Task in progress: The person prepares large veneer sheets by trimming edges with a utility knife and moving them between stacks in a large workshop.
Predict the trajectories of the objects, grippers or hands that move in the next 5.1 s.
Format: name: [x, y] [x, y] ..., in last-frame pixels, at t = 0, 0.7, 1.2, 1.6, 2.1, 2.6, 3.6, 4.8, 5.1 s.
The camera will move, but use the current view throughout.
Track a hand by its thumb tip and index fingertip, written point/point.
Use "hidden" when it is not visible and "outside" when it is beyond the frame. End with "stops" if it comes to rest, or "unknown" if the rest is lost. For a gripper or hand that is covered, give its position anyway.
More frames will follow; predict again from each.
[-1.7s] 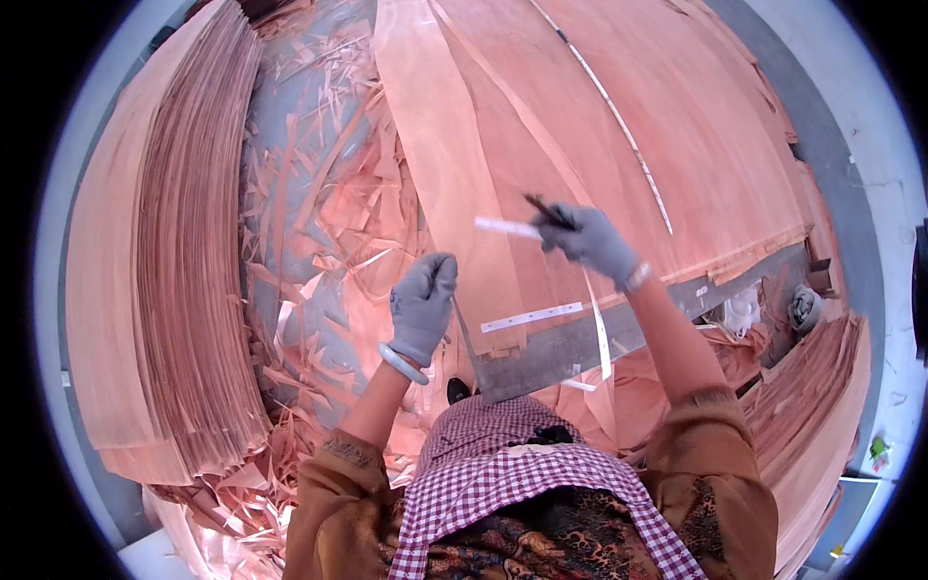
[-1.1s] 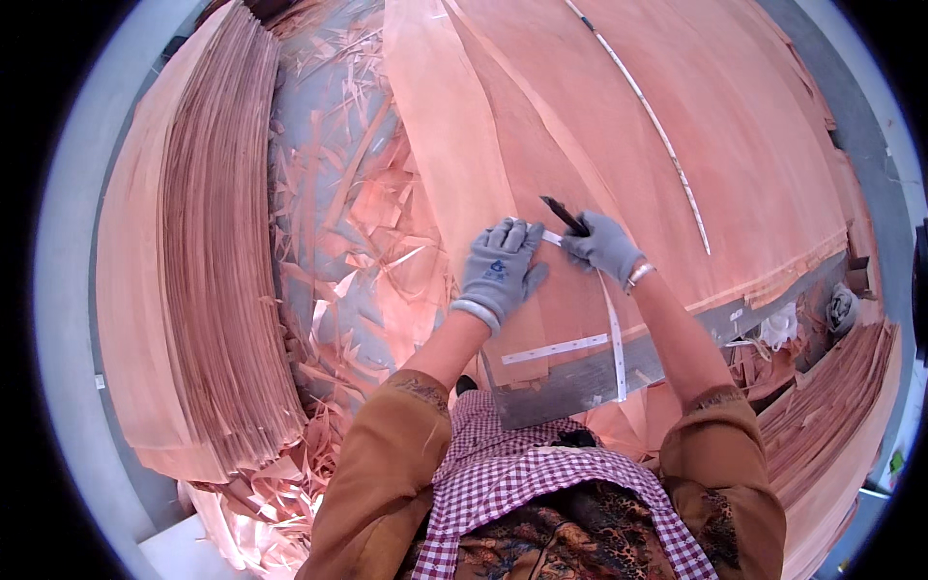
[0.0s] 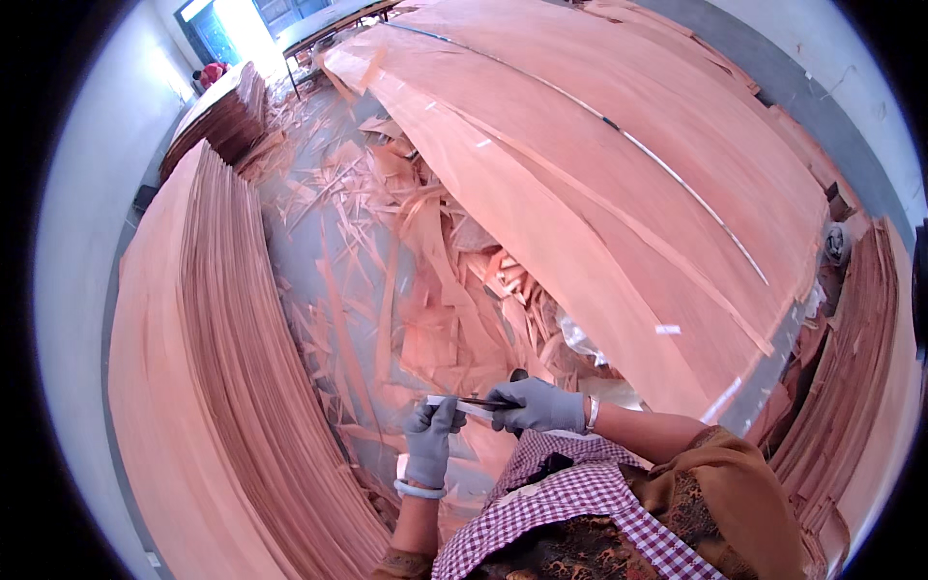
black utility knife: [490, 405] [508, 197] [528, 177] [501, 195] [564, 222] [625, 274] [631, 267] [594, 268] [612, 240]
strip of white paper tape: [467, 407] [486, 193] [512, 183] [485, 189] [550, 226] [607, 265] [615, 261] [581, 263] [593, 239]
left hand: [448, 401]/[454, 404] [454, 176]/[460, 178] [496, 177]/[511, 164] [492, 177]/[510, 162] [533, 222]/[556, 210] [579, 225]/[588, 221] [573, 223]/[587, 218] [582, 262]/[607, 260] [568, 215]/[587, 203]
right hand: [495, 420]/[492, 414] [500, 205]/[500, 209] [510, 184]/[512, 190] [500, 198]/[496, 205] [549, 225]/[553, 235] [603, 272]/[602, 276] [615, 267]/[612, 269] [583, 268]/[581, 274] [595, 242]/[596, 245]

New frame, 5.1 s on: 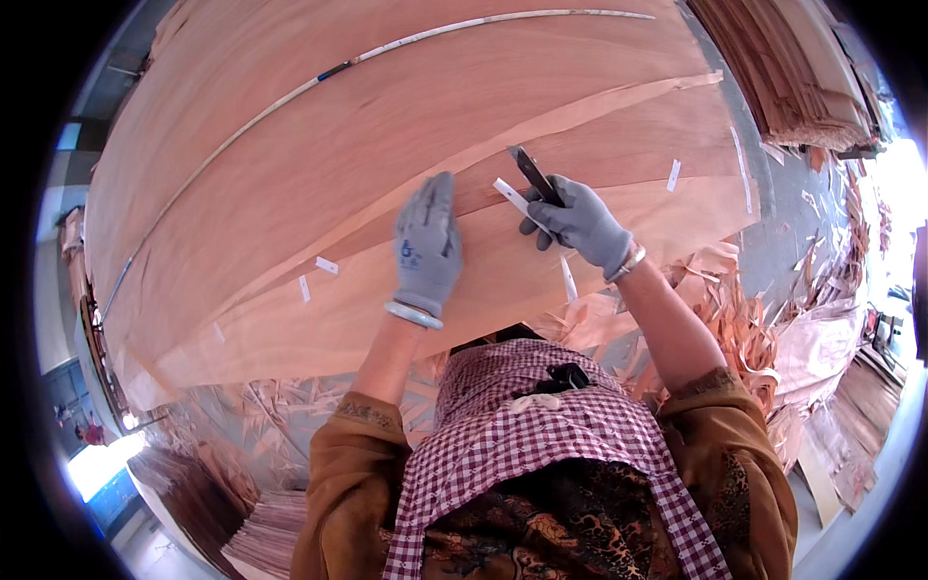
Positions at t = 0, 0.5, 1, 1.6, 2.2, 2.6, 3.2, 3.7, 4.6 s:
black utility knife: [536, 178] [544, 211] [522, 267] [561, 212] [595, 240] [595, 241] [598, 242] [615, 199] [537, 189]
strip of white paper tape: [521, 203] [529, 223] [489, 267] [532, 213] [565, 237] [564, 236] [567, 235] [593, 215] [520, 215]
left hand: [462, 218]/[457, 181] [512, 244]/[511, 197] [458, 266]/[446, 207] [456, 235]/[463, 210] [484, 171]/[478, 174] [490, 192]/[483, 188] [488, 165]/[484, 166] [567, 221]/[582, 190] [500, 232]/[510, 202]
right hand: [532, 206]/[529, 202] [541, 238]/[541, 235] [505, 293]/[510, 284] [549, 230]/[547, 226] [579, 260]/[571, 257] [581, 261]/[572, 260] [585, 262]/[578, 261] [601, 224]/[600, 221] [520, 216]/[526, 208]

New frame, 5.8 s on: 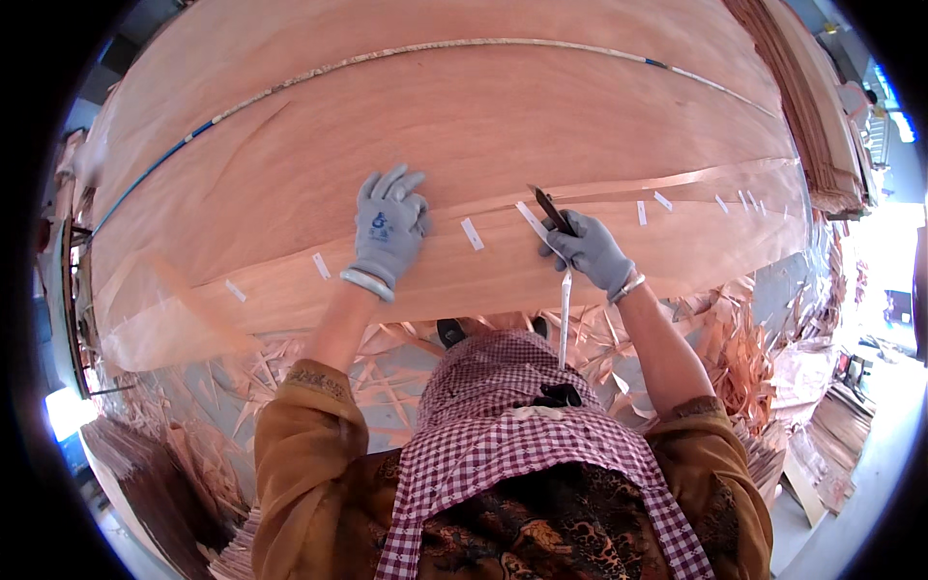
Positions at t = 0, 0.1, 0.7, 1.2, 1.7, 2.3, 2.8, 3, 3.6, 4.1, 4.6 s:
black utility knife: [552, 213] [550, 214] [543, 216] [524, 208] [480, 244] [336, 248] [298, 266] [267, 269] [254, 284] [256, 316] [288, 327]
strip of white paper tape: [539, 228] [537, 228] [527, 230] [520, 233] [470, 258] [333, 270] [295, 286] [263, 289] [256, 297] [251, 328] [283, 337]
long narrow veneer strip: [594, 188] [598, 189] [601, 173] [512, 109] stops
bent veneer strip: [171, 278] [171, 278] [171, 278] [171, 278] [171, 278] [171, 278] [171, 278] [171, 278] [171, 278] [147, 262] [134, 261]
left hand: [422, 218]/[420, 207] [411, 206]/[407, 202] [397, 202]/[398, 196] [499, 256]/[499, 219] [449, 266]/[455, 231] [324, 284]/[319, 252] [218, 279]/[209, 254] [186, 288]/[175, 267] [254, 297]/[247, 266] [164, 288]/[165, 284] [145, 274]/[140, 263]
right hand: [550, 236]/[546, 235] [546, 236]/[542, 234] [538, 236]/[534, 234] [516, 230]/[527, 232] [475, 268]/[474, 268] [328, 269]/[344, 273] [297, 291]/[304, 288] [265, 292]/[271, 289] [252, 308]/[261, 304] [256, 337]/[266, 337] [288, 348]/[299, 347]

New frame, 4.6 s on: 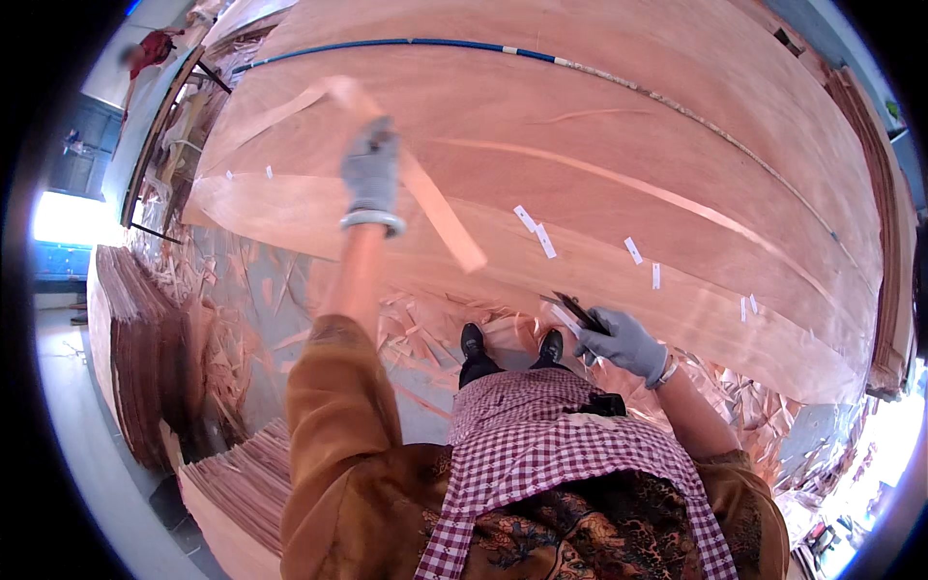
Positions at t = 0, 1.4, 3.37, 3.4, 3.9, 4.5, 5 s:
black utility knife: [581, 313] [233, 280] [227, 219] [226, 219] [210, 182] [208, 190] [217, 192]
strip of white paper tape: [567, 319] [230, 297] hidden hidden hidden hidden hidden
left hand: [382, 144]/[377, 127] [225, 318]/[229, 305] [218, 157]/[216, 149] [219, 157]/[216, 147] [190, 210]/[201, 210] [207, 196]/[211, 192] [210, 192]/[211, 194]
right hand: [578, 334]/[577, 336] [234, 303]/[239, 293] [222, 230]/[226, 229] [222, 229]/[226, 228] [207, 190]/[217, 192] [211, 195]/[218, 190] [220, 199]/[227, 192]

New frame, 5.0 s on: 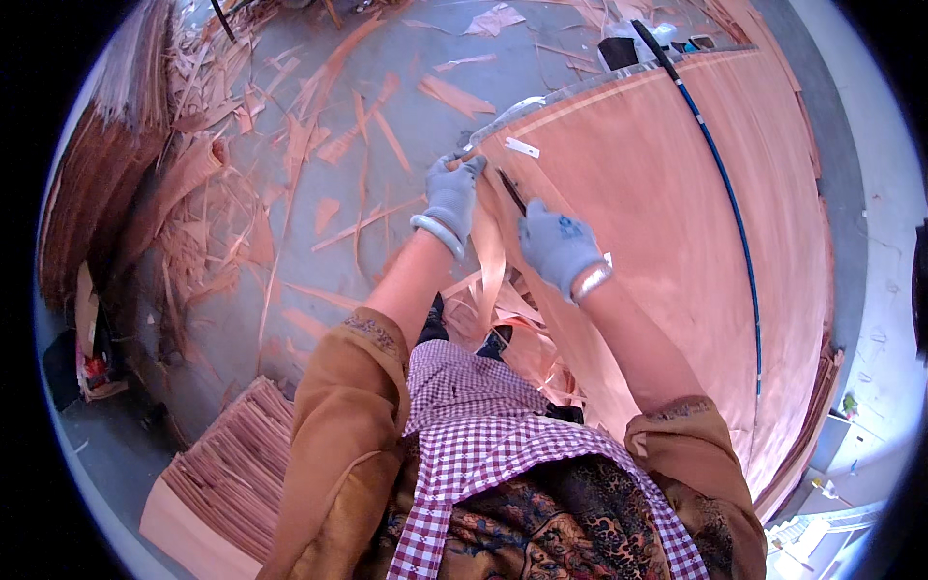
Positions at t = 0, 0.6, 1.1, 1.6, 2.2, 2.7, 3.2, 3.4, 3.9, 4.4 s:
black utility knife: [513, 193] [556, 250] [607, 348] [629, 392] [642, 434] [653, 451] [667, 462] [665, 475] [670, 493] [673, 508]
wide veneer edge offcut: [489, 232] [516, 235] [536, 281] [561, 331] [595, 392] [630, 432] [645, 447] [639, 456] hidden hidden
left hand: [481, 156]/[475, 156] [542, 272]/[537, 265] [548, 301]/[547, 300] [579, 348]/[573, 339] [594, 402]/[591, 400] [633, 451]/[632, 448] [638, 470]/[640, 457] [634, 467]/[636, 458] [644, 510]/[643, 506] [640, 504]/[641, 503]
right hand: [525, 228]/[540, 229] [570, 282]/[577, 279] [609, 372]/[615, 368] [632, 410]/[638, 405] [644, 448]/[648, 442] [655, 466]/[658, 458] [667, 475]/[669, 468] [666, 486]/[670, 479] [670, 503]/[672, 496] [673, 516]/[676, 511]

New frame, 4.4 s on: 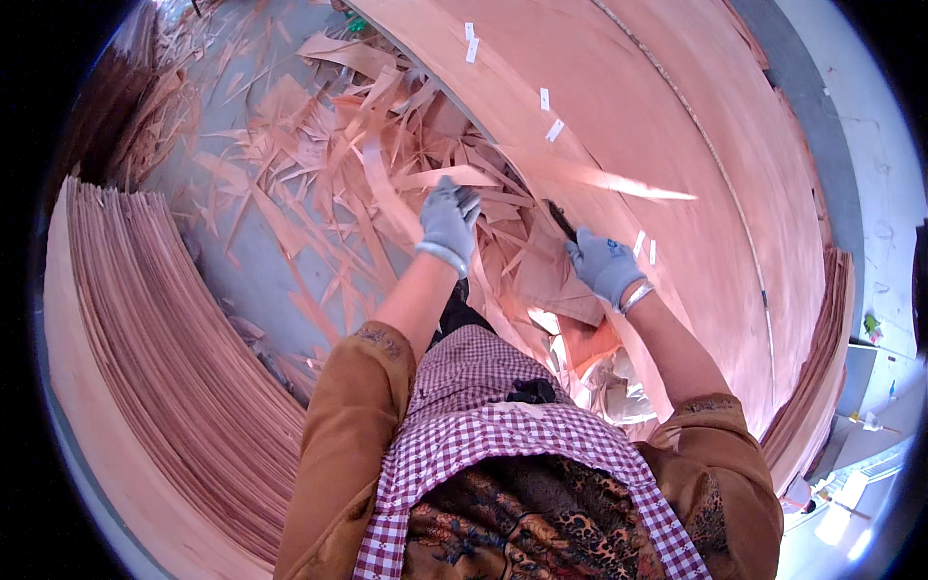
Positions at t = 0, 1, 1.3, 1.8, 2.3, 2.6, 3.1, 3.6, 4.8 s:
black utility knife: [563, 222] [631, 322] [592, 248] [585, 249] [663, 371] [664, 370] [680, 418] [692, 450] [726, 461]
tapered veneer edge offcut: hidden [637, 365] [637, 357] [638, 364] [637, 360] [653, 390] [672, 426] [682, 439] hidden
left hand: [448, 176]/[461, 187] [566, 316]/[571, 313] [614, 360]/[612, 353] [606, 354]/[610, 351] [611, 329]/[613, 329] [643, 364]/[638, 362] [656, 421]/[654, 413] [675, 435]/[672, 424] [603, 466]/[597, 460]
right hand: [571, 242]/[584, 245] [643, 340]/[643, 339] [611, 272]/[609, 265] [602, 270]/[602, 265] [667, 388]/[668, 384] [669, 392]/[670, 387] [682, 432]/[679, 425] [693, 463]/[692, 454] [714, 473]/[714, 471]

